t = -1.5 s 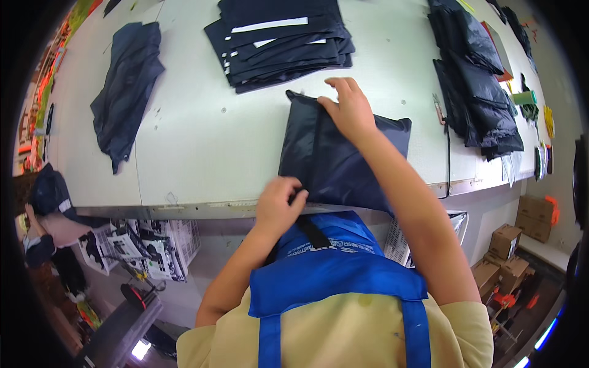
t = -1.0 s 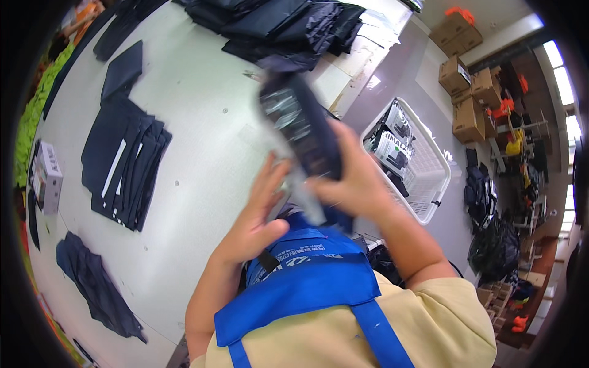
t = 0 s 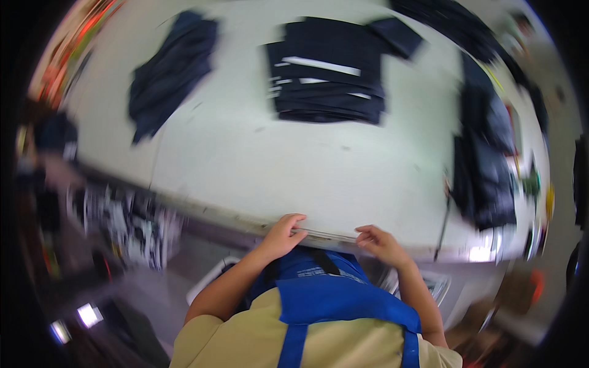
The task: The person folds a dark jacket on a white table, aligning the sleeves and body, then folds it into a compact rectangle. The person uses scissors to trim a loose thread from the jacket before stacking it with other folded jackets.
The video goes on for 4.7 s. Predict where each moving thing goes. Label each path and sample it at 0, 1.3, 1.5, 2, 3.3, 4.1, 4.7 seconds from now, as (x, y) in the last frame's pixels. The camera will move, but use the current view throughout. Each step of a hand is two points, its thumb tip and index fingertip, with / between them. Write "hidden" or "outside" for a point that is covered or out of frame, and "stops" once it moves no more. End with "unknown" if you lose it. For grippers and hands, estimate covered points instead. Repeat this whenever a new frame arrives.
dark navy hooded jacket: (171, 74) (159, 90) (169, 140) (200, 129) (352, 56) outside (235, 105)
left hand: (304, 233)/(305, 218) (182, 139)/(180, 137) (215, 224)/(208, 221) (113, 297)/(122, 287) outside outside (201, 164)/(174, 156)
right hand: (362, 244)/(357, 232) (271, 220)/(268, 209) (266, 161)/(251, 161) unknown

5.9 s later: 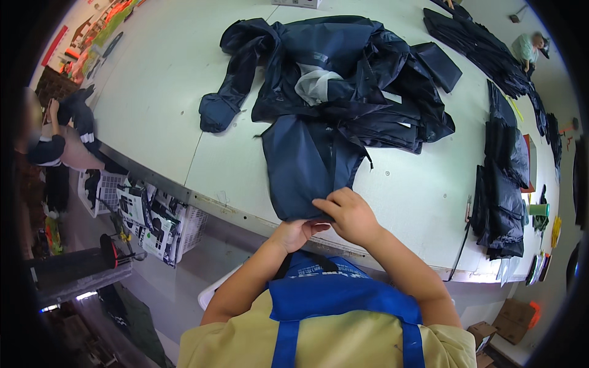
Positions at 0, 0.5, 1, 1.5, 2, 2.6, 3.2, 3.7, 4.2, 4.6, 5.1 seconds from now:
dark navy hooded jacket: (318, 101) (317, 124) (325, 127) (332, 135) (333, 138) (334, 133) (322, 143) (321, 136) stops
left hand: (310, 213)/(321, 205) (294, 211)/(301, 199) (271, 212)/(273, 206) (279, 198)/(273, 201) (348, 237)/(355, 224) (345, 257)/(345, 256) (269, 229)/(259, 221) (355, 236)/(351, 209) (354, 220)/(354, 192) (334, 211)/(341, 199) (330, 232)/(339, 217)
right hand: (326, 223)/(311, 202) (357, 215)/(355, 187) (407, 206)/(394, 199) (368, 247)/(374, 238) (380, 182)/(380, 177) (382, 177)/(385, 173) (337, 251)/(339, 229) (362, 230)/(365, 217) (373, 230)/(367, 211) (362, 239)/(345, 223) (362, 231)/(361, 221)

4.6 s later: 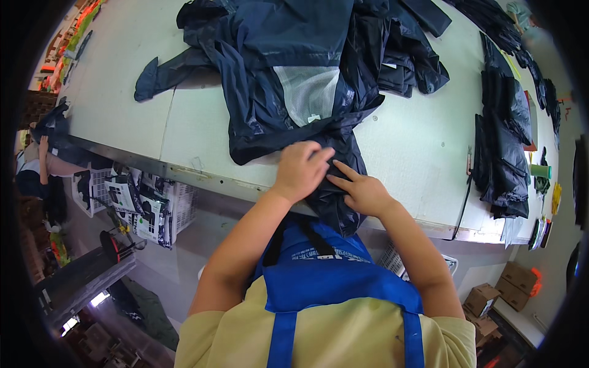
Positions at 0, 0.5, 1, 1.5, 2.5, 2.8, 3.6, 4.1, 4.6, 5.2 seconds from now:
dark navy hooded jacket: (299, 78) (297, 81) (293, 74) (291, 69) (285, 69) (284, 68) (283, 77) (288, 80) stops
left hand: (318, 164)/(324, 150) (318, 189)/(326, 171) (323, 192)/(321, 186) (320, 184)/(316, 178) (291, 159)/(293, 145) (280, 158)/(286, 140) (318, 170)/(318, 163) (339, 178)/(334, 171) (339, 183)/(333, 174) (335, 183)/(332, 179)
right hand: (353, 194)/(333, 177) (354, 186)/(351, 174) (339, 191)/(338, 176) (330, 182)/(326, 167) (330, 144)/(336, 143) (330, 156)/(333, 146) (327, 168)/(327, 160) (353, 173)/(351, 167) (353, 179)/(350, 173) (355, 182)/(351, 176)

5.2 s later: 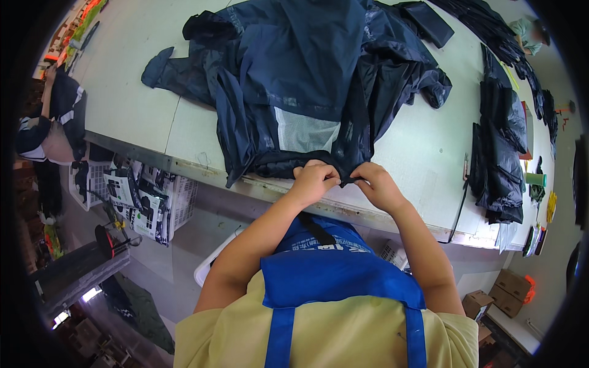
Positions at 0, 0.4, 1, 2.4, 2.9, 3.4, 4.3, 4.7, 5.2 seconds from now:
dark navy hooded jacket: (298, 85) (293, 89) (313, 89) (316, 107) (312, 117) (311, 113) (306, 125) (306, 125) (307, 112)
small thread snips on a black cord: (465, 166) (465, 166) (465, 166) (435, 163) (350, 174) (338, 170) (327, 190) (333, 187) (361, 167)
left hand: (339, 184)/(336, 180) (316, 177)/(314, 176) (275, 151)/(272, 153) (325, 180)/(330, 174) (319, 165)/(316, 167) (320, 170)/(318, 172) (304, 220)/(282, 180) (322, 218)/(304, 168) (330, 193)/(328, 170)
right hand: (358, 182)/(355, 177) (355, 183)/(360, 180) (444, 163)/(456, 158) (430, 172)/(426, 164) (352, 183)/(353, 168) (342, 177)/(341, 167) (322, 196)/(311, 191) (324, 202)/(322, 184) (347, 181)/(342, 168)

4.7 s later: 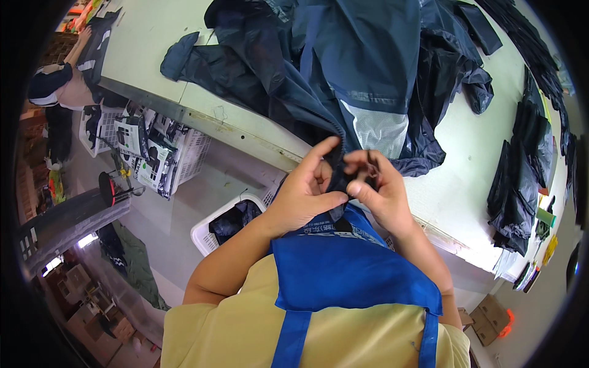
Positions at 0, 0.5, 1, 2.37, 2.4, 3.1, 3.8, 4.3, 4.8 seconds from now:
dark navy hooded jacket: (345, 92) (349, 79) (351, 79) (339, 52) (338, 49) (366, 70) (369, 68) stops
small thread snips on a black cord: (370, 167) (402, 153) (396, 165) (357, 98) (350, 93) (411, 144) (415, 207) (397, 174) (383, 174)
left hand: (342, 200)/(333, 140) (357, 174)/(361, 148) (353, 174)/(352, 167) (262, 148)/(247, 133) (273, 160)/(257, 144) (341, 139)/(344, 131) (356, 180)/(360, 148) stops
right hand: (349, 182)/(350, 162) (379, 165)/(376, 148) (398, 176)/(405, 158) (340, 106)/(316, 105) (336, 106)/(316, 105) (386, 149)/(384, 139) (379, 215)/(401, 169) (393, 192)/(405, 156) (386, 188)/(397, 160)

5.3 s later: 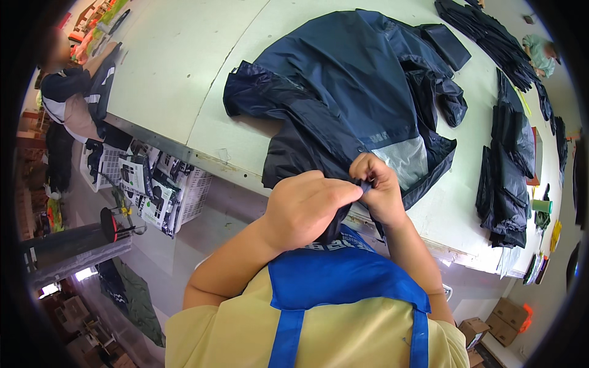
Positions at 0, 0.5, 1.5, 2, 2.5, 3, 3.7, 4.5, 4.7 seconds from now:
dark navy hooded jacket: (348, 110) (340, 112) (336, 110) (329, 117) (317, 97) (315, 96) (342, 122) (300, 100) (306, 95)
small thread snips on a black cord: (364, 156) (370, 155) (360, 164) (357, 167) (399, 159) (320, 168) (405, 189) (386, 170) (320, 152)
left hand: (337, 198)/(355, 192) (256, 228)/(271, 194) (241, 176)/(238, 173) (199, 161)/(180, 138) (249, 95)/(249, 91) (244, 145)/(236, 148) (222, 194)/(239, 186) (235, 153)/(249, 111) (247, 157)/(261, 115)
right hand: (344, 196)/(360, 187) (344, 163)/(354, 170) (293, 222)/(289, 203) (351, 170)/(357, 163) (390, 169)/(390, 166) (312, 163)/(307, 156) (404, 202)/(406, 201) (389, 150)/(385, 144) (304, 154)/(297, 133)

